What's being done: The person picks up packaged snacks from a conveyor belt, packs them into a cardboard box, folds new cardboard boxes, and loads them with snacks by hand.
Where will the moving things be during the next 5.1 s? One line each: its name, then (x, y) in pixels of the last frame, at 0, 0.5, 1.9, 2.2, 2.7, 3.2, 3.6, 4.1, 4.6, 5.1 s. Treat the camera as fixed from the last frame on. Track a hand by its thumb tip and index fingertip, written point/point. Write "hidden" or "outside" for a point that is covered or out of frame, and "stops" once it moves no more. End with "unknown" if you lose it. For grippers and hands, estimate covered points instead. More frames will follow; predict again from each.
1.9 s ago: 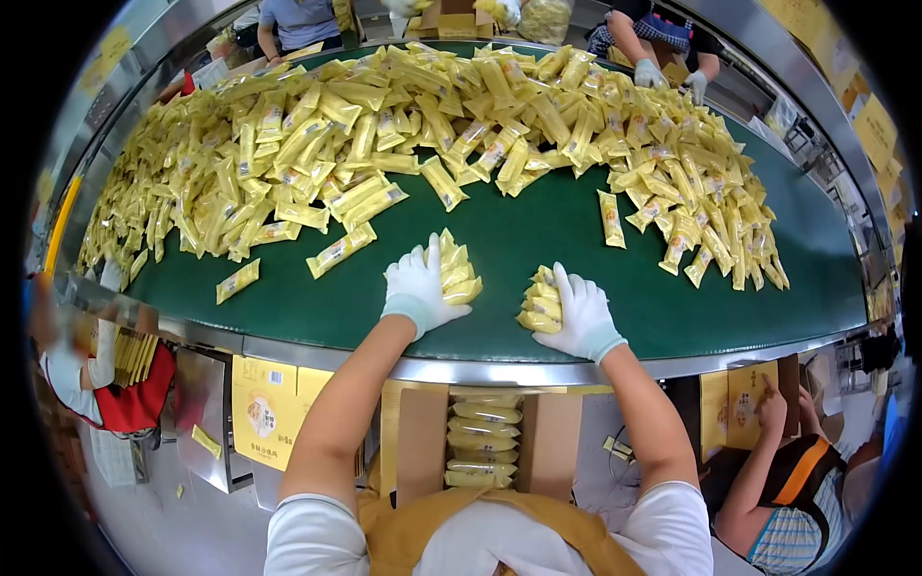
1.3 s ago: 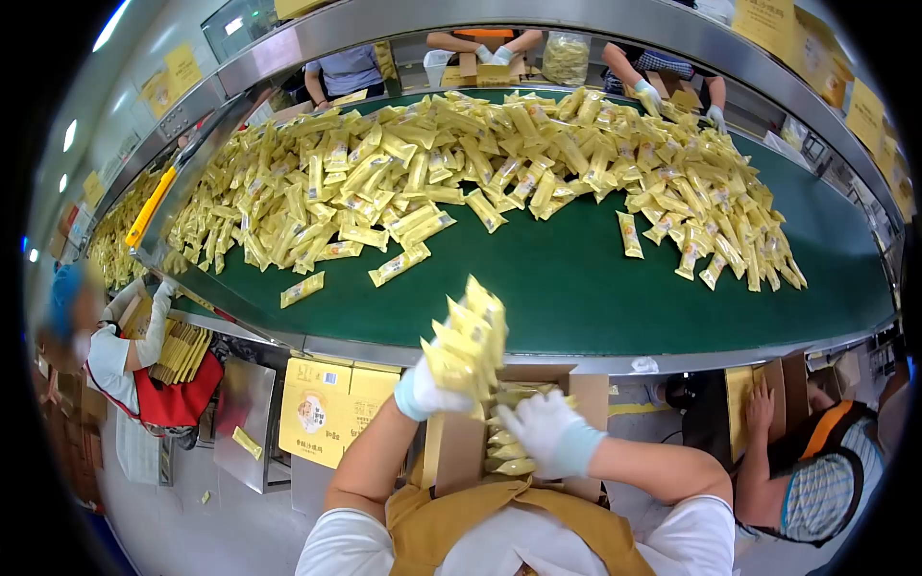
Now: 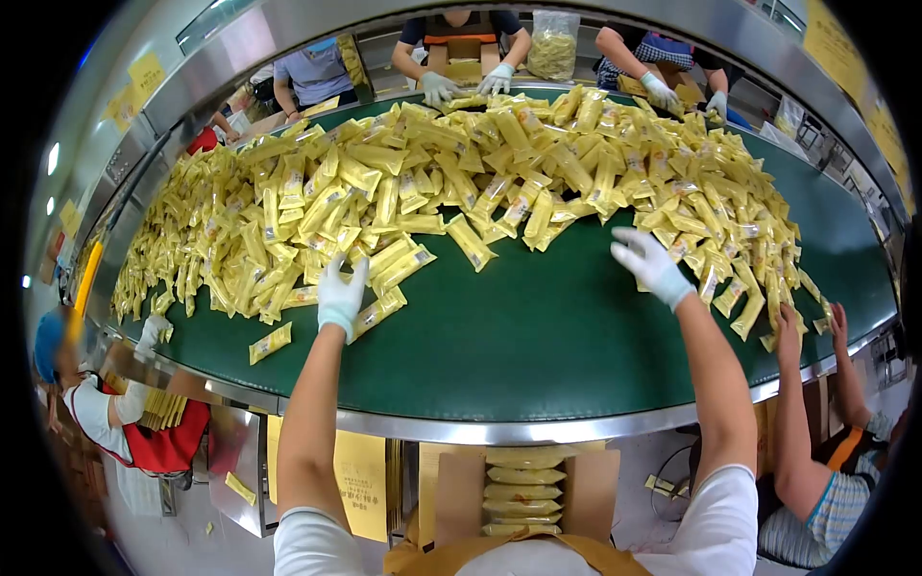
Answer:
bunch of yellow snack packets: hidden hidden (488, 369) (488, 367) (487, 367) (480, 367) (469, 385) (451, 373) (544, 508) (524, 493)
bunch of yellow snack packets: hidden hidden (630, 322) (559, 352) (561, 278) (606, 350) (612, 374) (612, 381) (498, 543) (539, 556)
left hand: (368, 263)/(346, 253) (461, 274)/(434, 248) (479, 392)/(469, 362) (483, 390)/(467, 361) (483, 390)/(468, 364) (470, 387)/(458, 368) (466, 408)/(456, 362) (452, 403)/(433, 354) (520, 535)/(538, 478) (533, 571)/(537, 508)
right hand: (614, 251)/(614, 234) (488, 262)/(499, 233) (636, 354)/(648, 325) (559, 386)/(578, 360) (566, 307)/(582, 294) (625, 372)/(624, 348) (610, 407)/(633, 351) (598, 430)/(640, 356) (512, 558)/(500, 523) (559, 553)/(578, 554)

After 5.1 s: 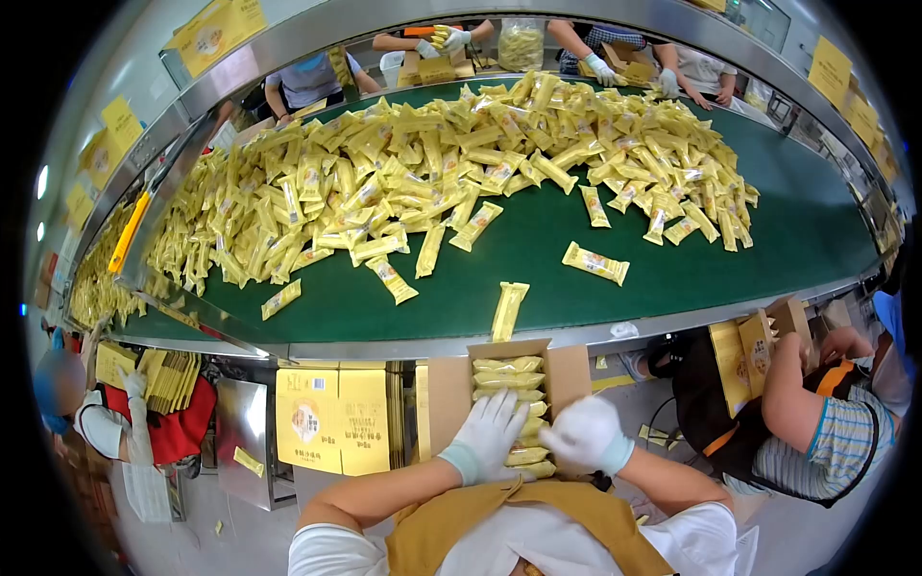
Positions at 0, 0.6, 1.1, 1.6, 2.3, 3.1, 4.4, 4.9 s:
yellow cardboard box: (509, 413) (525, 425) (545, 334) outside hidden hidden hidden outside
yellow cardboard box: hidden hidden (501, 410) (501, 410) (501, 410) (501, 410) (514, 409) (574, 416)
left hand: (528, 472)/(521, 403) (481, 438)/(480, 400) (522, 397)/(512, 363) outside (344, 199)/(335, 199) (446, 208)/(432, 186) (383, 404)/(422, 383) (468, 486)/(501, 479)
right hand: (544, 431)/(563, 435) (563, 377)/(561, 367) (614, 333)/(620, 335) outside (518, 162)/(519, 151) (477, 199)/(488, 189) (636, 370)/(628, 350) (625, 376)/(641, 349)

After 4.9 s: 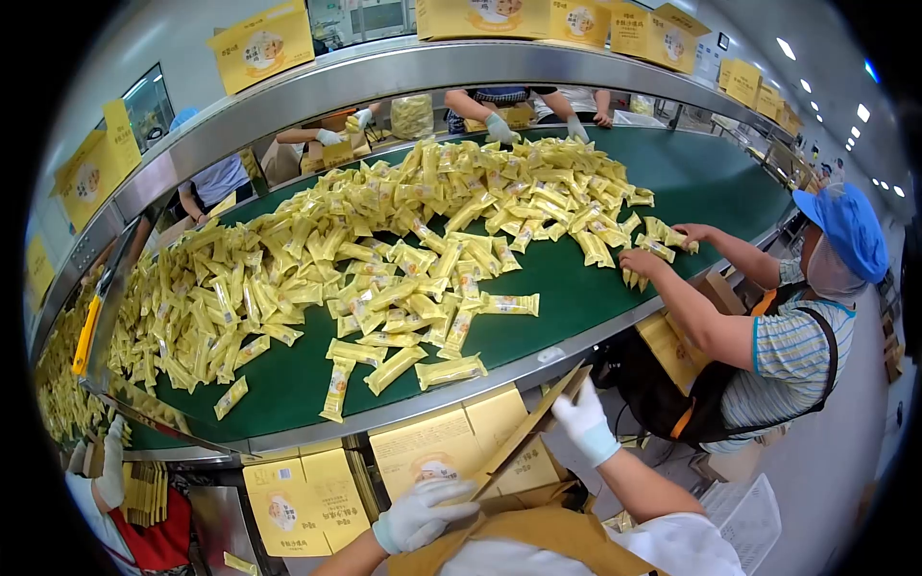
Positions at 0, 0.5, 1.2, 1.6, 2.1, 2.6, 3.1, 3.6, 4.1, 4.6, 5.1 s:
yellow cardboard box: (521, 436) (465, 463) (474, 450) (478, 431) (485, 467) (459, 460) stops
bunch of yellow snack packets: hidden hidden hidden hidden hidden hidden hidden hidden (513, 306) (476, 339) (456, 353)
left hand: (445, 520)/(475, 508) (458, 493)/(437, 492) (490, 498)/(480, 438) (448, 475)/(399, 386) (423, 470)/(450, 456) (418, 463)/(410, 456) (410, 468)/(405, 454) (425, 357)/(404, 318) (395, 391)/(393, 353) (376, 374)/(384, 357) (394, 379)/(399, 354)
right hand: (557, 390)/(566, 363) (495, 469)/(506, 451) (486, 453)/(507, 392) (554, 384)/(550, 375) (542, 449)/(550, 436) (478, 455)/(489, 421) (506, 440)/(504, 429) (464, 313)/(470, 288) (499, 321)/(492, 289) (487, 351)/(471, 334) (473, 354)/(465, 344)

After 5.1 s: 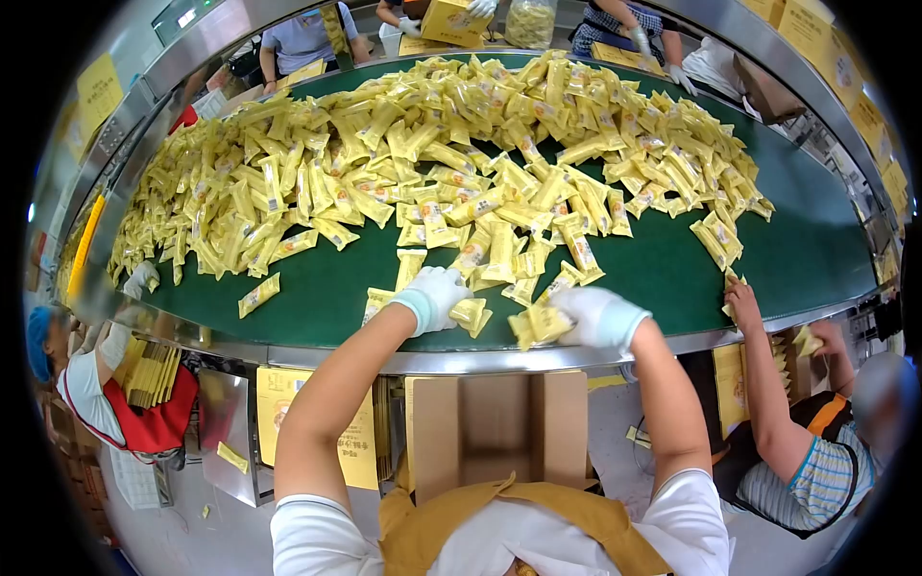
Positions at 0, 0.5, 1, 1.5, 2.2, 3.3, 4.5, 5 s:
bunch of yellow snack packets: (467, 314) (359, 271) (364, 301) (368, 315) (381, 329) hidden (386, 325) (392, 296)
bunch of yellow snack packets: (540, 325) (534, 295) (570, 302) (564, 318) (553, 302) (552, 285) (561, 295) (577, 254)
left hand: (454, 326)/(468, 296) (374, 285)/(351, 280) (357, 315)/(351, 284) (380, 349)/(343, 293) (392, 360)/(363, 304) unknown
right hand: (559, 334)/(554, 318) (556, 305)/(551, 285) (586, 315)/(587, 295) (573, 357)/(586, 302) (554, 332)/(567, 280) (556, 301)/(565, 281) (561, 326)/(589, 272) (552, 266)/(573, 245)

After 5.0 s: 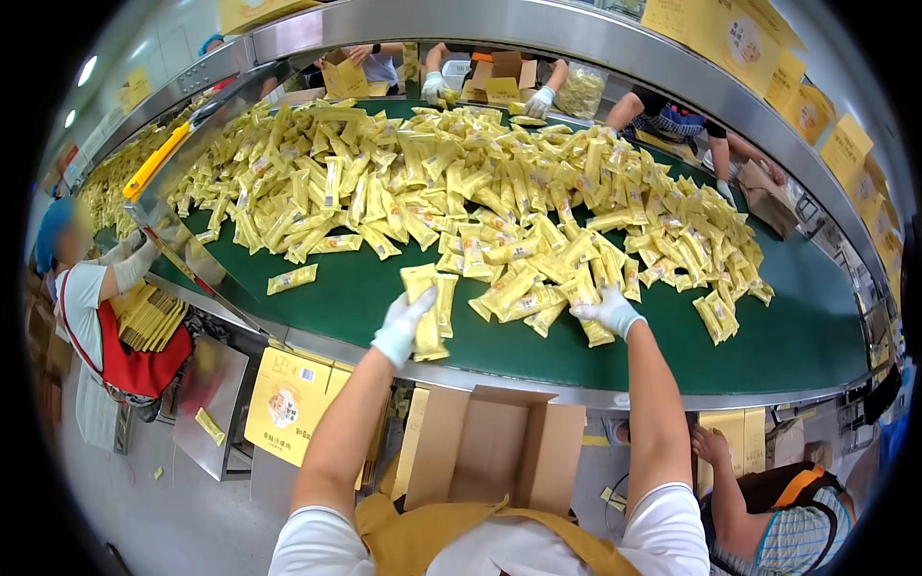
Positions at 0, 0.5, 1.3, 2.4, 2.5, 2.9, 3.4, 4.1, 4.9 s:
bunch of yellow snack packets: (425, 310) (463, 315) (446, 367) (506, 432) (512, 423) (499, 419) stops
bunch of yellow snack packets: (591, 310) (584, 346) (489, 463) (466, 461) (500, 477) (489, 467) stops
bunch of yellow snack packets: hidden hidden hidden hidden hidden hidden (485, 310) (455, 342) (545, 337)
bunch of yellow snack packets: hidden hidden hidden hidden hidden hidden (555, 304) (571, 309) (582, 303)
left hand: (433, 290)/(436, 288) (478, 348)/(447, 302) (452, 417)/(451, 314) (495, 452)/(517, 421) (491, 461)/(512, 437) (535, 309)/(519, 266) (473, 333)/(491, 311) (449, 355)/(449, 329) (527, 341)/(538, 325)
right hand: (570, 312)/(589, 299) (576, 380)/(597, 338) (516, 488)/(492, 433) (491, 497)/(492, 480) (498, 494)/(490, 479) (547, 292)/(562, 266) (555, 324)/(566, 309) (569, 334)/(574, 310) (593, 320)/(598, 306)

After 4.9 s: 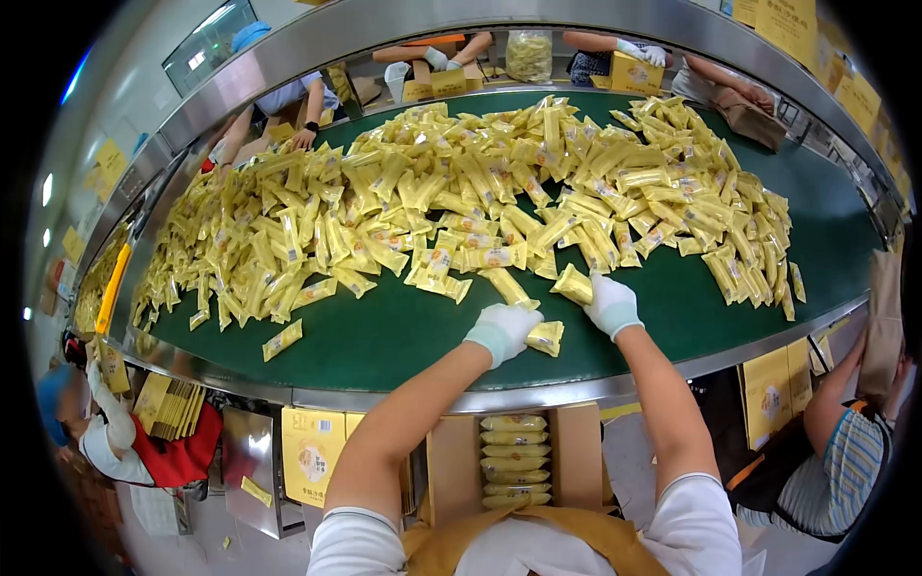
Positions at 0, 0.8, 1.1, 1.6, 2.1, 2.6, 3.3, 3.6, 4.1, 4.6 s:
bunch of yellow snack packets: (542, 337) (481, 363) (414, 276) (463, 277) (486, 344) (410, 349) (532, 452) (530, 443) (516, 436) (516, 436)
bunch of yellow snack packets: (575, 287) (521, 288) (475, 305) (534, 339) (522, 353) (546, 431) (502, 499) (500, 501) (517, 486) (517, 486)
yellow snack packet: hidden hidden hidden hidden (434, 290) (434, 290) (434, 290) (434, 290) (434, 290) (444, 275)
left hand: (523, 346)/(531, 325) (482, 387)/(475, 335) (426, 267)/(424, 256) (484, 300)/(448, 258) (491, 381)/(479, 309) (431, 374)/(421, 332) (528, 464)/(535, 418) (520, 455)/(537, 414) (476, 410)/(491, 400) (501, 311)/(482, 271)
right hand: (591, 302)/(593, 285) (503, 307)/(532, 285) (475, 337)/(495, 294) (548, 371)/(547, 332) (536, 383)/(525, 320) (570, 467)/(545, 392) (518, 527)/(498, 481) (513, 509)/(499, 475) (550, 411)/(533, 396) (509, 275)/(518, 235)

